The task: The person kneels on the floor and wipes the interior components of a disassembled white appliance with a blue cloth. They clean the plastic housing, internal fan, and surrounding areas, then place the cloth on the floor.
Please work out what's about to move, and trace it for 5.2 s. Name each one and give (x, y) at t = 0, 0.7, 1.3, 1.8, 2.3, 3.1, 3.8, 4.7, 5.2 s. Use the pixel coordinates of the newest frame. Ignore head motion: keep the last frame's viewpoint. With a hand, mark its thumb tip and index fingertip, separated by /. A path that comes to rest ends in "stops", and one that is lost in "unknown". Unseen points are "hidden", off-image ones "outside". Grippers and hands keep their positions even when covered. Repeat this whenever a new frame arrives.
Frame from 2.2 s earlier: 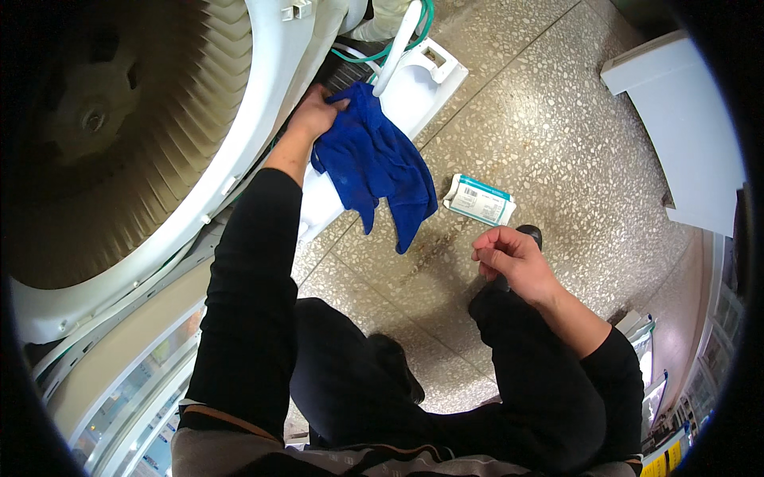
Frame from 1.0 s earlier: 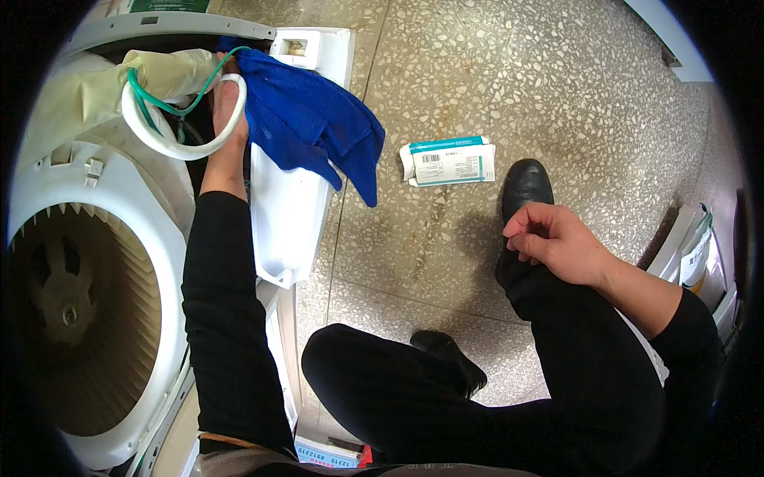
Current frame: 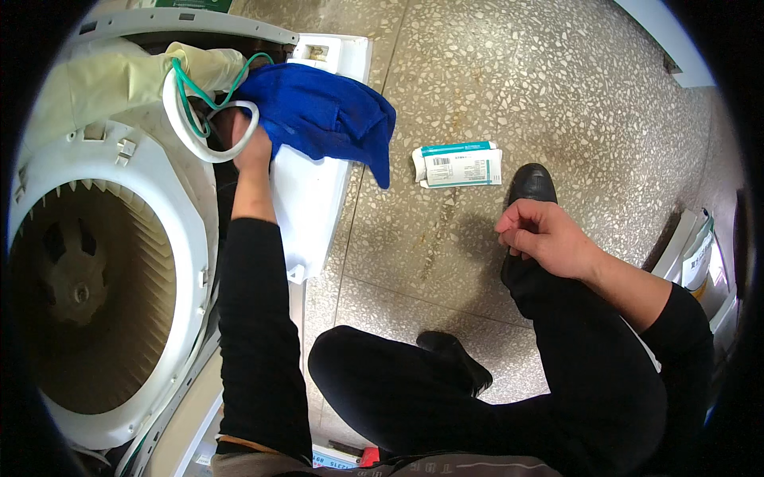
blue cloth: (320, 113) (316, 113) (305, 114) (312, 117) (268, 102) (290, 118) (397, 297) (269, 155) (248, 202)
left hand: (252, 109)/(235, 97) (240, 101)/(242, 86) (234, 119)/(229, 106) (257, 118)/(246, 111) (242, 85)/(231, 84) (251, 155)/(245, 144) (374, 316)/(359, 287) (312, 352)/(297, 332) (244, 249)/(242, 237)
right hand: (507, 239)/(502, 234) (533, 241)/(531, 237) (530, 242)/(527, 240) (531, 235)/(528, 232) (542, 237)/(539, 236) (502, 236)/(498, 233) (385, 280)/(380, 268) (254, 142)/(240, 124) (262, 200)/(235, 185)

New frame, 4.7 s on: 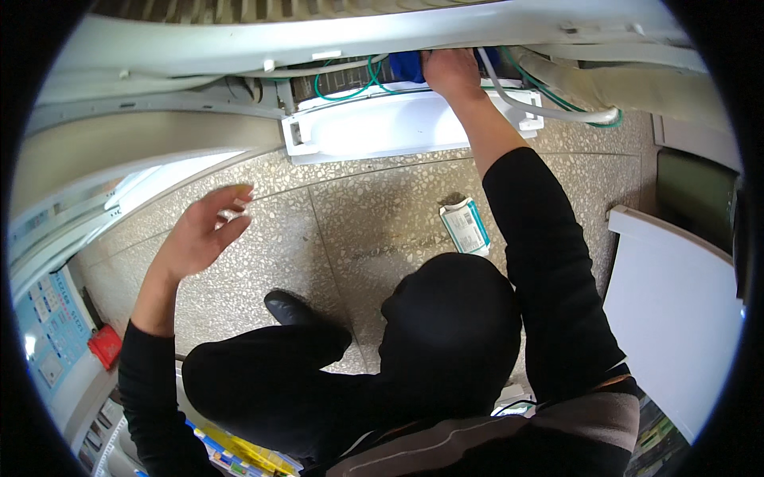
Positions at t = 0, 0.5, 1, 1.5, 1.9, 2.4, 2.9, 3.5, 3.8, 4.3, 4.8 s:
blue cloth: (407, 66) (406, 80) (351, 58) (305, 67) hidden hidden hidden (301, 83) (311, 70) (297, 242) (299, 249)
left hand: (245, 224)/(248, 190) (326, 82)/(331, 71) (338, 74)/(327, 53) (360, 88)/(320, 51) (354, 170)/(346, 118) (286, 286)/(296, 258) (285, 277)/(295, 249) (285, 268)/(295, 238) (289, 269)/(297, 236) (285, 226)/(297, 226) (286, 240)/(291, 240)
right hand: (421, 50)/(434, 30) (413, 96)/(433, 69) (365, 69)/(365, 57) (330, 74)/(332, 52) (299, 60)/(310, 39) (317, 39)/(325, 18) (321, 60)/(325, 41) (325, 93)/(309, 80) (335, 70)/(342, 54) (357, 103)/(360, 99) (364, 81)/(354, 75)

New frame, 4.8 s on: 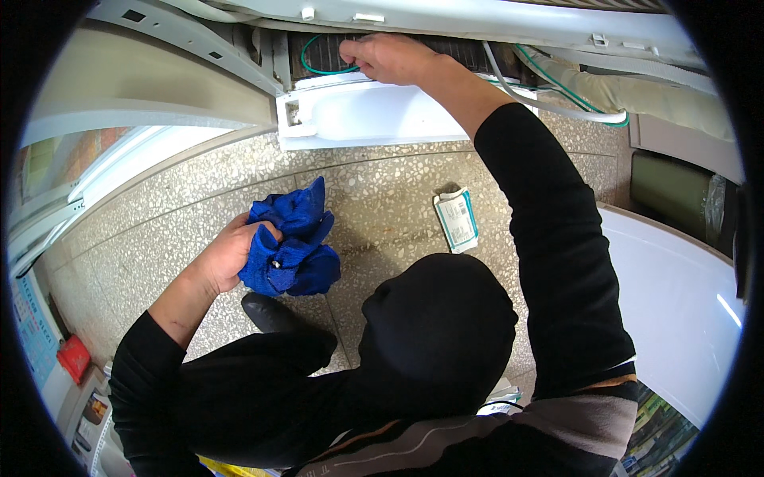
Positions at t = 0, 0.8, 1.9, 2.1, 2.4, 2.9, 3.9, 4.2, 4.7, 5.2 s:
blue cloth: (292, 242) (287, 247) (293, 141) (305, 138) (306, 138) (287, 161) (383, 146) (359, 36) (344, 17) (408, 107)
left hand: (278, 231)/(282, 231) (276, 235)/(281, 231) (301, 178)/(295, 152) (303, 137)/(295, 129) (303, 145)/(302, 138) (283, 166)/(282, 158) (339, 208)/(328, 146) (272, 206)/(279, 137) (289, 219)/(307, 175) (290, 214)/(312, 169)
right hand: (365, 66)/(356, 59) (360, 67)/(366, 62) (309, 95)/(316, 82) (299, 86)/(306, 79) (295, 93)/(299, 82) (292, 127)/(296, 120) (414, 141)/(401, 112) (392, 10)/(402, 20) outside (397, 131)/(401, 104)

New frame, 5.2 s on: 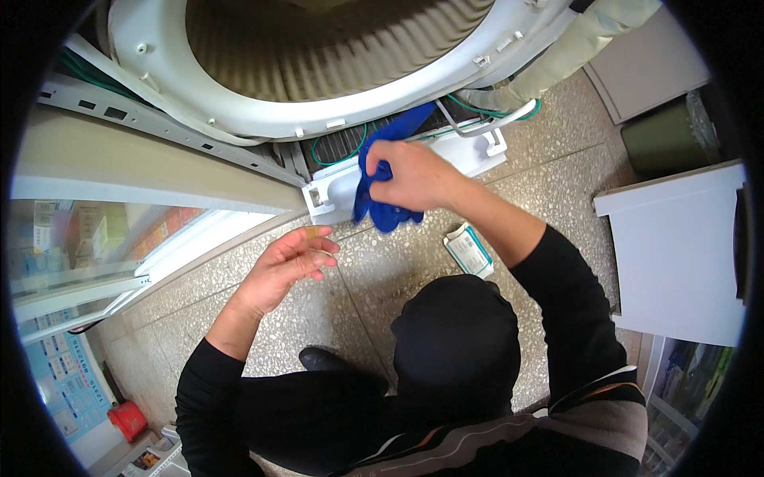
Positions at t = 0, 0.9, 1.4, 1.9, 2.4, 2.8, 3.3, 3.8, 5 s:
blue cloth: (382, 173) (363, 41) (330, 42) (325, 74) (348, 57) (402, 235) (360, 228) (339, 221) (265, 358)
left hand: (318, 259)/(330, 229) (241, 171)/(249, 109) (243, 188)/(258, 138) (284, 259)/(291, 220) (295, 254)/(303, 219) (372, 294)/(376, 224) (346, 261)/(354, 227) (274, 211)/(285, 219) (221, 389)/(202, 362)
right hand: (379, 191)/(378, 172) (334, 77)/(318, 55) (324, 77)/(303, 55) (318, 55)/(311, 29) (324, 89)/(317, 83) (399, 197)/(368, 192) (366, 182)/(345, 179) (392, 179)/(359, 175) (487, 199)/(481, 210)

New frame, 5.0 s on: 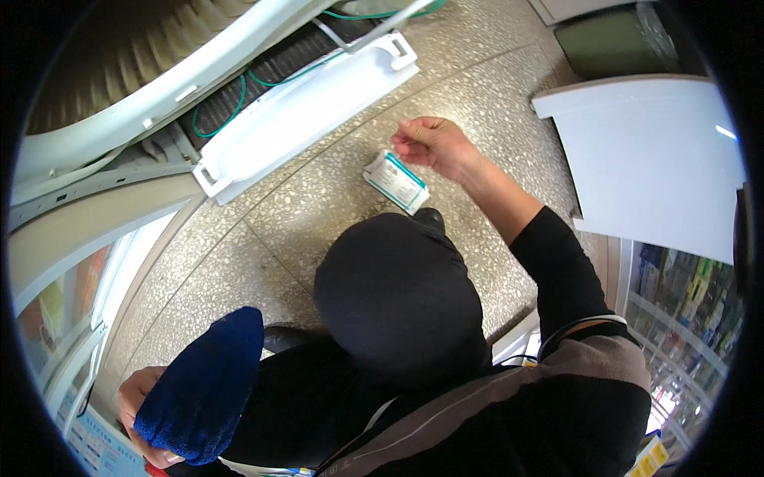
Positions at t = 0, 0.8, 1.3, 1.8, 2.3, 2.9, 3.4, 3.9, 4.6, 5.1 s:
blue cloth: (205, 388) (214, 356) (222, 326) (226, 303) (290, 243) (278, 259) (243, 165) (183, 2) (165, 25) (173, 49)
left hand: (182, 438)/(157, 416) (158, 439)/(156, 429) (150, 413)/(155, 408) (151, 418)/(146, 406) (179, 276)/(179, 242) (257, 361)/(236, 331) (216, 307)/(181, 229) (126, 184)/(111, 132) (112, 157)/(103, 108) (110, 154)/(105, 113)
right hand: (402, 120)/(397, 134) (496, 184)/(494, 169) (456, 143)/(455, 139) (449, 122)/(447, 116) (492, 47)/(488, 37) (461, 164)/(428, 115) (264, 114)/(250, 101) (188, 33)/outside (163, 41)/(158, 10) (162, 65)/(156, 36)

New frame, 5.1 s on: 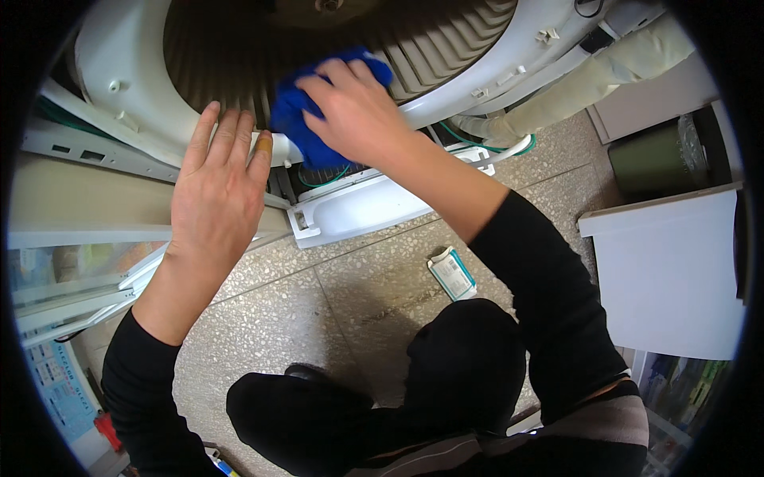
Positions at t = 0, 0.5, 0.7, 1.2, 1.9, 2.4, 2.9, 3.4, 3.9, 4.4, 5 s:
blue cloth: (320, 105) (326, 121) (244, 91) (328, 110) (304, 112) (281, 82) (249, 90) (293, 141) (297, 115) (265, 111) (281, 99)
left hand: (254, 171)/(258, 133) (254, 177)/(262, 137) (257, 184)/(270, 144) (246, 174)/(258, 125) (251, 174)/(262, 137) (229, 179)/(248, 129) (233, 189)/(252, 140) (225, 175)/(241, 130) (215, 167)/(227, 116) (215, 168)/(227, 116) (227, 170)/(234, 123)
right hand: (308, 115)/(308, 84) (323, 152)/(306, 117) (256, 94)/(244, 61) (335, 151)/(322, 119) (316, 167)/(301, 136) (264, 114)/(270, 86) (234, 87)/(246, 61) (283, 138)/(278, 101) (297, 151)/(291, 119) (246, 111)/(253, 86) (248, 98)/(258, 73)

